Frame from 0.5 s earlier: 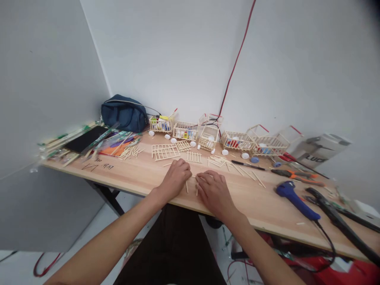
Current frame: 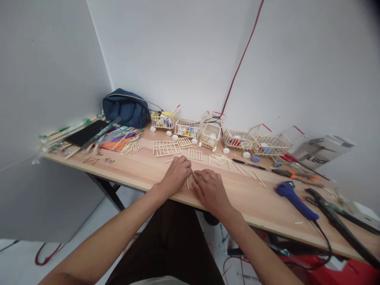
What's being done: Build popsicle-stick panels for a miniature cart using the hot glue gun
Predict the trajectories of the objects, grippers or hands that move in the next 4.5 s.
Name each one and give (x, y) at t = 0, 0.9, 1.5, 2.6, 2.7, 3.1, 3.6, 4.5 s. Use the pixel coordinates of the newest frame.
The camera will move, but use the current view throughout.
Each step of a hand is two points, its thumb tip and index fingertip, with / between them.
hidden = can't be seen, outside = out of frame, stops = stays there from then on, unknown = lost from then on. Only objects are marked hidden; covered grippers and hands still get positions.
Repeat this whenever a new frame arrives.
left hand: (194, 174)/(189, 177) (188, 188)/(187, 190) (189, 185)/(192, 181) (190, 186)/(192, 181) (189, 185)/(192, 181) (189, 185)/(192, 181) (182, 177)/(188, 169) (184, 183)/(191, 176)
right hand: (195, 184)/(192, 175) (196, 183)/(193, 176) (197, 184)/(193, 175) (201, 190)/(198, 173) (200, 189)/(197, 173) (194, 191)/(191, 175) (194, 191)/(191, 177) (190, 193)/(188, 175)

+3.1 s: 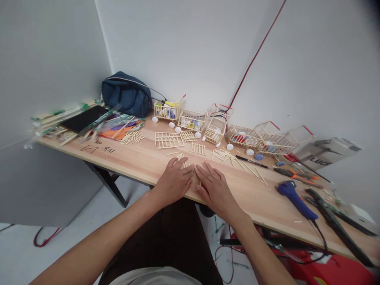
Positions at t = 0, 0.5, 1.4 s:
left hand: (192, 179)/(195, 175) (185, 171)/(192, 163) (187, 177)/(194, 169)

